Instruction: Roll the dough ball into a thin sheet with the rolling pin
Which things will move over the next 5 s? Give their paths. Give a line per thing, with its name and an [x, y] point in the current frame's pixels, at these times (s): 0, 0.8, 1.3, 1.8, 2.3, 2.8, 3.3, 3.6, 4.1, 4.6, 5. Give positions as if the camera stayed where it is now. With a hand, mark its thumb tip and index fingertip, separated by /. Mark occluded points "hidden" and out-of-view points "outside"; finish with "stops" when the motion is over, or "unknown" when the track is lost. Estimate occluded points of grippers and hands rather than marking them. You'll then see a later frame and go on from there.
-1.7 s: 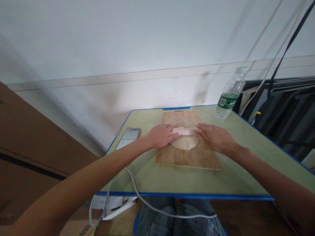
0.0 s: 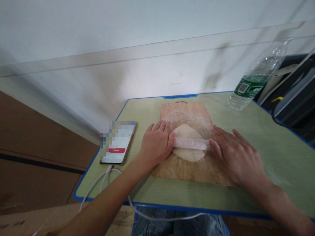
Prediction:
wooden rolling pin: [191, 144] [191, 147] [190, 151] [192, 150] [193, 160] [193, 171] [193, 170] [192, 153] [191, 152] [191, 162] [191, 169]
left hand: [174, 133]/[171, 123] [180, 149]/[172, 133] [178, 156]/[174, 138] [174, 130]/[168, 123] [171, 140]/[170, 127] [167, 158]/[168, 140] [172, 172]/[169, 156] [177, 143]/[171, 132] [171, 135]/[168, 123] [168, 151]/[169, 137] [168, 164]/[169, 144]
right hand: [212, 143]/[207, 133] [216, 153]/[207, 147] [218, 160]/[210, 151] [213, 138]/[204, 127] [215, 154]/[207, 141] [217, 172]/[211, 153] [223, 181]/[215, 164] [212, 159]/[207, 143] [213, 146]/[206, 135] [217, 160]/[208, 145] [220, 171]/[213, 153]

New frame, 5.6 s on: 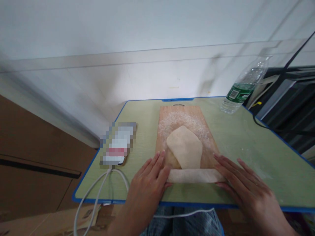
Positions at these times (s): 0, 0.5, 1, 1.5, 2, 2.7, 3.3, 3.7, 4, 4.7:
wooden rolling pin: [190, 176] [135, 148] [118, 151] [113, 142] [173, 139] [182, 143] [181, 139] [180, 138] [180, 137] [179, 135]
flattened piece of dough: [186, 147] [187, 151] [187, 151] [198, 147] [189, 155] [190, 153] [188, 151] stops
left hand: [172, 177]/[170, 167] [119, 188]/[120, 174] [106, 199]/[108, 186] [107, 189]/[109, 179] [149, 160]/[144, 161] [177, 153]/[167, 150] [174, 148]/[165, 146] [174, 147]/[166, 145] [173, 148]/[165, 145] [170, 143]/[167, 142]
right hand: [219, 185]/[212, 168] [180, 129]/[178, 134] [160, 131]/[171, 139] [194, 98]/[207, 118] [206, 111]/[200, 113] [190, 130]/[182, 125] [180, 126]/[173, 122] [178, 125]/[171, 119] [176, 124]/[170, 119] [174, 120]/[167, 114]

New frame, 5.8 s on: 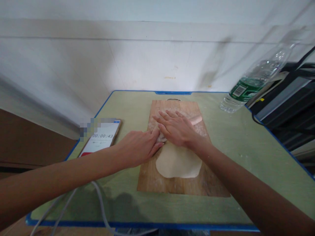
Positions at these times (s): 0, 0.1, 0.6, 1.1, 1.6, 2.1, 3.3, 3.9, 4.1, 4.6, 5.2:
wooden rolling pin: [175, 130] [174, 130] [171, 128] [166, 124] [167, 123] [181, 146] [192, 172] [199, 184] [204, 194] [188, 162] [182, 162]
flattened piece of dough: [179, 159] [178, 159] [179, 157] [179, 155] [181, 152] [185, 153] [179, 154] [182, 155] [182, 155] [186, 157] [185, 154]
left hand: [161, 143]/[156, 136] [161, 141]/[157, 134] [160, 137]/[155, 128] [157, 131]/[153, 123] [158, 133]/[150, 131] [173, 163]/[163, 157] [188, 201]/[178, 172] [195, 222]/[191, 193] [199, 230]/[199, 200] [160, 184]/[173, 164] [182, 183]/[170, 148]
right hand: [159, 125]/[153, 116] [158, 123]/[152, 115] [154, 118]/[148, 109] [150, 111]/[146, 104] [152, 105]/[149, 99] [168, 127]/[162, 116] [193, 159]/[183, 142] [207, 184]/[198, 158] [215, 198]/[208, 170] [212, 152]/[200, 141] [198, 137]/[188, 125]

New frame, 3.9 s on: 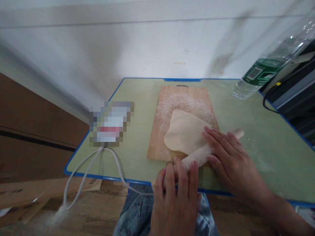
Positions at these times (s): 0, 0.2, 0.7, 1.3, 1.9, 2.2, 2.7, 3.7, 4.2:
wooden rolling pin: [201, 156] [204, 164] [192, 137] [187, 140] [193, 151] [198, 155] [198, 161] [251, 143] [274, 138]
flattened piece of dough: [186, 132] [186, 132] [190, 134] [190, 133] [190, 133] [190, 131] [189, 134] [187, 134] [207, 108]
left hand: [195, 186]/[193, 162] [197, 192]/[200, 168] [165, 152]/[178, 138] [185, 154]/[176, 125] [190, 172]/[176, 138] [185, 173]/[178, 146] [173, 168]/[184, 159] [185, 121]/[182, 117] [210, 122]/[212, 95]
right hand: [208, 156]/[201, 134] [214, 167]/[210, 144] [215, 128]/[205, 121] [203, 118]/[195, 109] [220, 137]/[207, 122] [227, 149]/[220, 126] [231, 170]/[225, 153] [277, 175]/[276, 169] [291, 175]/[289, 170]

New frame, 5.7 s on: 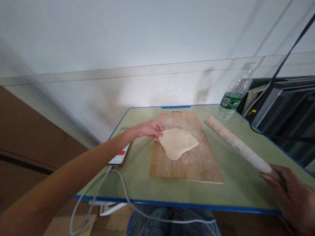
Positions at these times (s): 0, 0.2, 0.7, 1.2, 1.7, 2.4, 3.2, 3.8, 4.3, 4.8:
wooden rolling pin: hidden [215, 143] [184, 140] [183, 139] [182, 135] [183, 133] [183, 130] [182, 130] [181, 132] [181, 127]
flattened piece of dough: [177, 142] [176, 142] [179, 144] [179, 145] [179, 145] [179, 148] [179, 148] [179, 144] stops
left hand: [166, 139]/[161, 132] [163, 136]/[158, 129] [172, 136]/[169, 135] [174, 129]/[170, 129] [172, 126]/[173, 122] [172, 124]/[173, 119] [170, 117]/[173, 117] [168, 117]/[166, 122] [167, 123]/[165, 125] [169, 115]/[167, 119]

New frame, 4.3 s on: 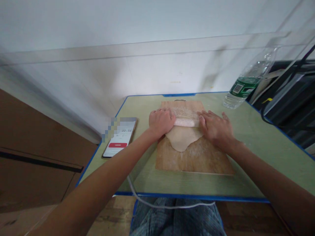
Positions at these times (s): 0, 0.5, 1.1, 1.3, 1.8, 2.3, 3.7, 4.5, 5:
wooden rolling pin: [186, 122] [186, 117] [184, 111] [185, 110] [185, 107] [184, 107] [182, 108] [183, 104] [181, 101]
flattened piece of dough: [184, 134] [183, 134] [182, 129] [181, 127] [181, 126] [181, 126] [180, 124] stops
left hand: [172, 112]/[169, 114] [173, 103]/[170, 108] [172, 98]/[171, 103] [172, 95]/[170, 99] [172, 89]/[170, 92] [171, 90]/[169, 94] [175, 96]/[168, 103] [174, 85]/[170, 91] [170, 89]/[170, 90]
right hand: [201, 118]/[197, 114] [196, 108]/[194, 106] [191, 102]/[189, 103] [191, 100]/[190, 101] [190, 93]/[194, 99] [191, 95]/[193, 101] [192, 101]/[190, 100] [189, 90]/[190, 96] [180, 104]/[186, 103]

